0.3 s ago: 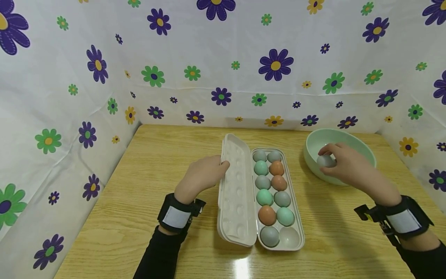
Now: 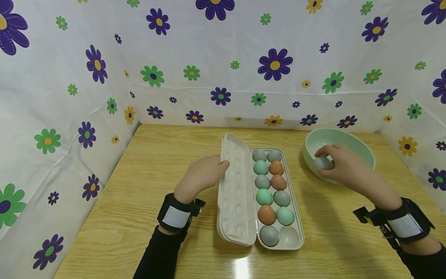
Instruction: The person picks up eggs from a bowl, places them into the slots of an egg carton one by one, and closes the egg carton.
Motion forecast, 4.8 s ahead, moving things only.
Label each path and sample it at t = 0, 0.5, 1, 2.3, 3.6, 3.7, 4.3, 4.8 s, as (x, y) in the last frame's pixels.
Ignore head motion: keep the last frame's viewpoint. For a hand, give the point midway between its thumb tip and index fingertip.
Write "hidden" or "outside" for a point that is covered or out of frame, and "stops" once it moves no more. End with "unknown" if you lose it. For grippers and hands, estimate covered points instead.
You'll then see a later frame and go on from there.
gray egg: (323, 164) (320, 169) (318, 173) (310, 191) (293, 216) (292, 219) (290, 231) (288, 234)
right hand: (304, 162) (301, 166) (300, 171) (291, 189) (277, 214) (277, 217) (274, 227) (272, 230)

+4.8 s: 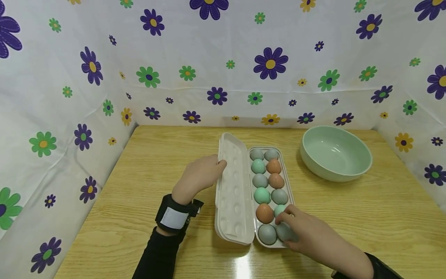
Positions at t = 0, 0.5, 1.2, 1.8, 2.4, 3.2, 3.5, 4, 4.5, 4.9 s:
white plastic egg carton with hinged lid: (256, 192) (256, 193) (258, 192) (271, 191) (276, 192) stops
left hand: (215, 165) (214, 165) (221, 152) (245, 157) (273, 183) (274, 187) stops
right hand: (270, 229) (270, 230) (269, 223) (288, 185) (292, 173) (278, 178) stops

